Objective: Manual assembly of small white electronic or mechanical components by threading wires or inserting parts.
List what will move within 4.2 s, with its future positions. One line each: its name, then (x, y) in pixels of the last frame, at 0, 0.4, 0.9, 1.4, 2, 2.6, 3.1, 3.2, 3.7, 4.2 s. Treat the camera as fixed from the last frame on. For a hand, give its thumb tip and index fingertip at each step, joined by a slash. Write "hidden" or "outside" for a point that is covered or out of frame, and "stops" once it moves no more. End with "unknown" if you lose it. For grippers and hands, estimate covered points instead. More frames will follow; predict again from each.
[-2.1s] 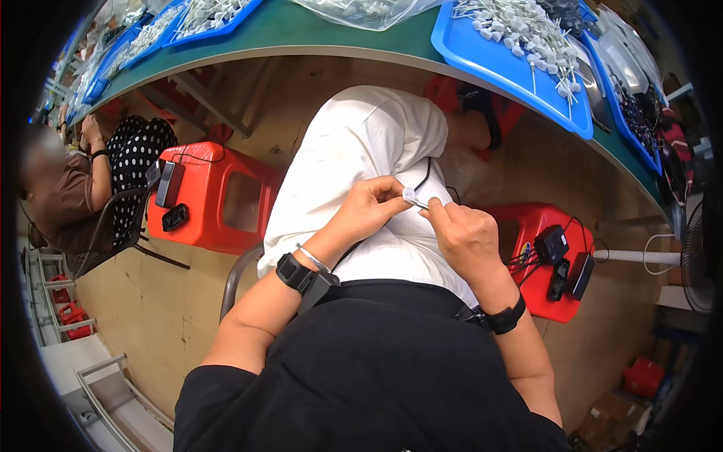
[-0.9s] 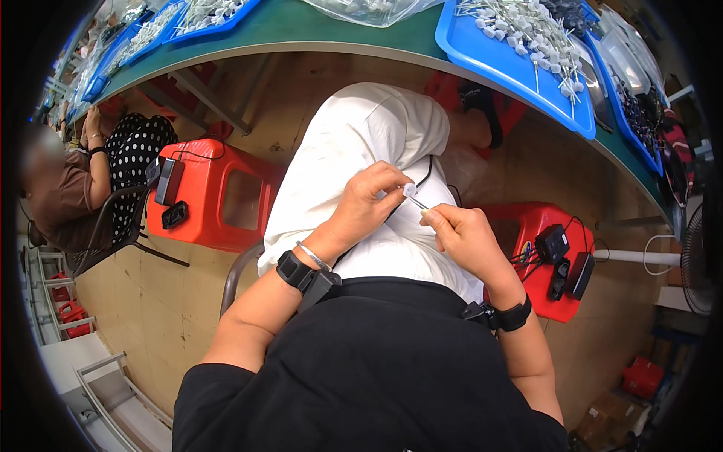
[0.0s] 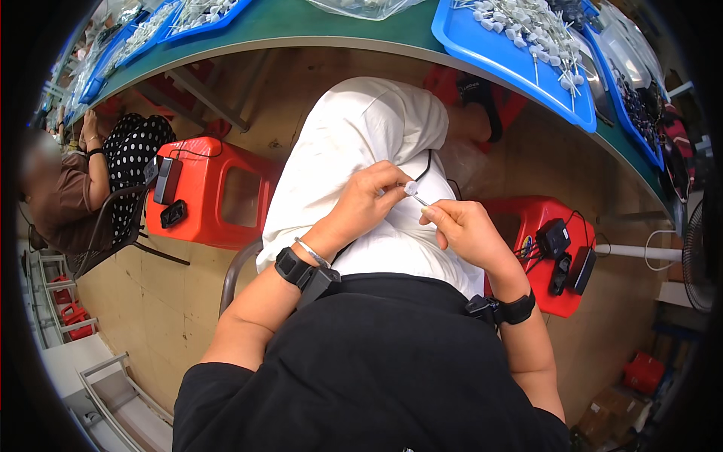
metal tweezers: (424, 203) (423, 203) (425, 204) (426, 200) (430, 201) (429, 200) (443, 185) (445, 186) (439, 187) (449, 189)
white component with wire stem: (411, 189) (411, 188) (410, 188) (410, 189) (410, 189) (407, 187) (418, 69) outside hidden hidden
left hand: (404, 192)/(408, 186) (404, 193)/(407, 187) (405, 192)/(406, 187) (413, 195)/(413, 196) (409, 196)/(410, 195) (410, 193)/(410, 190) (421, 69)/(426, 64) outside (481, 9)/(495, 12) (497, 30)/(504, 25)
right hand: (427, 210)/(426, 224) (426, 210)/(425, 224) (428, 211)/(431, 217) (427, 209)/(441, 212) (427, 210)/(447, 214) (428, 209)/(446, 210) (444, 195)/(448, 192) (444, 196)/(449, 192) (438, 197)/(446, 194) (446, 196)/(452, 192)

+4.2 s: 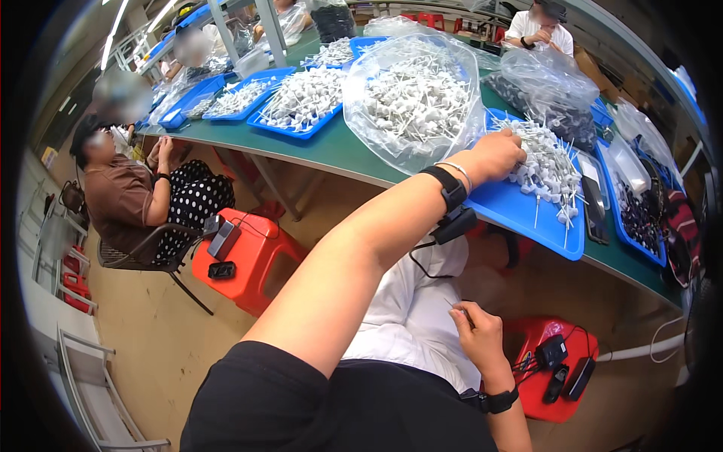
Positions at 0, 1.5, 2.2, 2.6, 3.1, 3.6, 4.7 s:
metal tweezers: (454, 307) (448, 305) (433, 316) (433, 315) (424, 324) (434, 315) (433, 317)
left hand: (511, 169)/(517, 164) (424, 307)/(430, 307) (418, 307)/(427, 303) stops
right hand: (451, 313)/(457, 310) (449, 313)/(450, 309) (434, 324)/(443, 323) (434, 323)/(445, 323) (428, 329)/(438, 333) (434, 322)/(440, 323) (436, 323)/(435, 329)

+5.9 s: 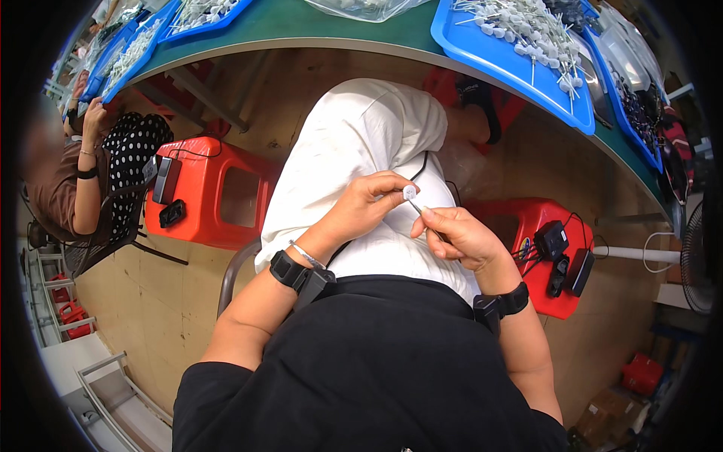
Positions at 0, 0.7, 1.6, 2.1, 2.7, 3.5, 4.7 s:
right hand: (425, 207)/(412, 235) (426, 206)/(414, 232) (423, 210)/(417, 231) (424, 216)/(433, 221) (430, 216)/(429, 226) (428, 216)/(429, 231) (423, 212)/(420, 232)

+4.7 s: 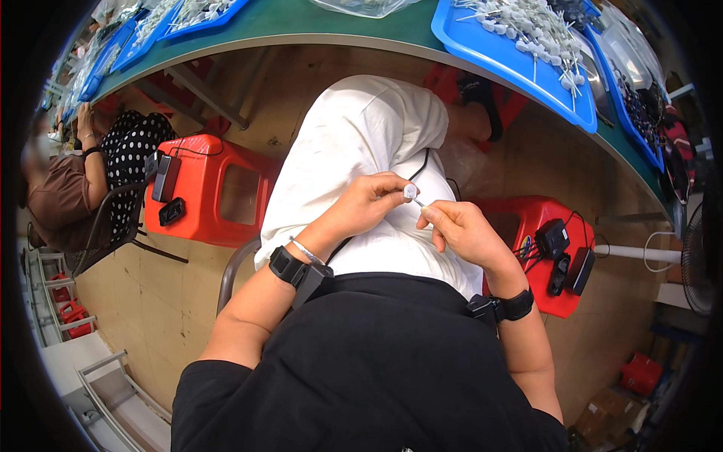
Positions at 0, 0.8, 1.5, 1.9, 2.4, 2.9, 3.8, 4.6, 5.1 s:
right hand: (424, 210)/(421, 230) (424, 209)/(416, 231) (422, 211)/(415, 232) (422, 209)/(423, 216) (420, 210)/(435, 214) (422, 209)/(438, 210) (422, 207)/(436, 208) (425, 207)/(423, 226) (424, 208)/(422, 233)

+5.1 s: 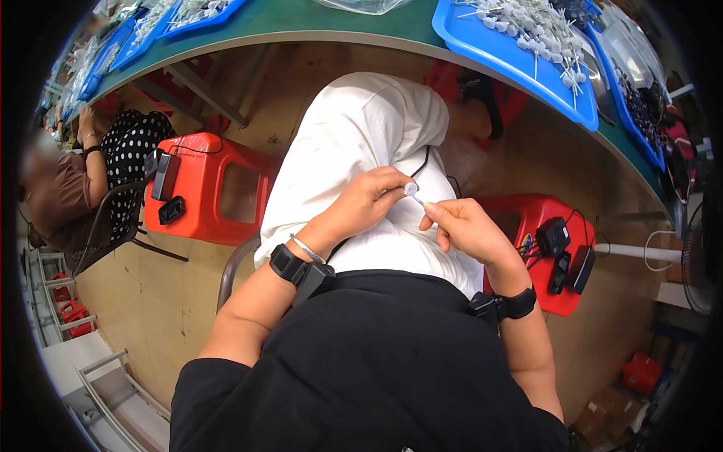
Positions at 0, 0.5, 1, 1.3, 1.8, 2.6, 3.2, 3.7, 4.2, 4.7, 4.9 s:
metal tweezers: (424, 203) (425, 207) (426, 202) (430, 199) (428, 199) (424, 195) (459, 195) (468, 192) (452, 190) (496, 170) (493, 176)
white component with wire stem: (410, 189) (411, 193) (408, 191) (409, 188) (408, 188) (407, 185) (424, 153) (431, 154) (432, 72) hidden hidden
left hand: (403, 191)/(413, 187) (409, 196)/(414, 195) (407, 196)/(414, 197) (408, 193)/(414, 193) (405, 194)/(414, 193) (406, 192)/(414, 189) (430, 162)/(441, 164) (438, 165)/(449, 164) (434, 91)/(449, 84) outside (495, 29)/(505, 21)
right hand: (425, 206)/(423, 231) (427, 210)/(429, 234) (424, 211)/(447, 215) (429, 209)/(449, 213) (426, 208)/(446, 210) (426, 206)/(440, 200) (434, 196)/(438, 180) (442, 192)/(447, 194) (437, 194)/(440, 184) (480, 168)/(475, 168) (476, 170)/(470, 170)

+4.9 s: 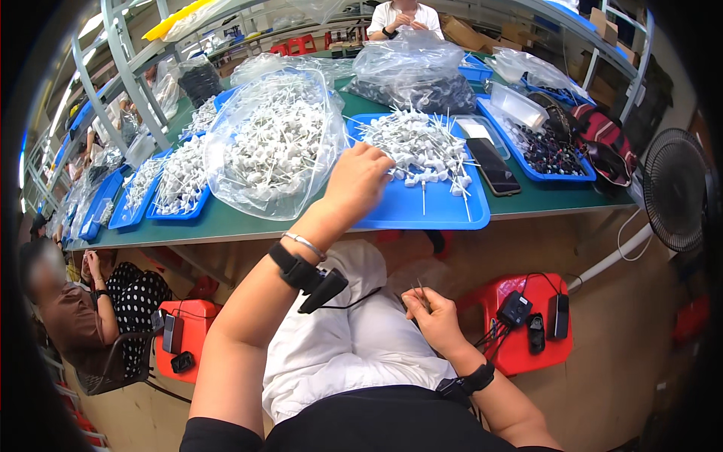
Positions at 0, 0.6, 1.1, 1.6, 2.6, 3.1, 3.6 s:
metal tweezers: (424, 296) (400, 298) (403, 295) (377, 329) stops
white component with wire stem: hidden hidden (359, 305) (361, 321) (365, 326) stops
left hand: (386, 179)/(391, 167) (402, 165)/(402, 159) (364, 311)/(369, 304) (361, 324)/(364, 318) (361, 329)/(367, 323) stops
right hand: (407, 298)/(405, 299) (400, 304)/(399, 303) (395, 306)/(397, 304) (379, 337)/(378, 325) (383, 339)/(385, 332) (379, 339)/(388, 338) (380, 338)/(390, 337)

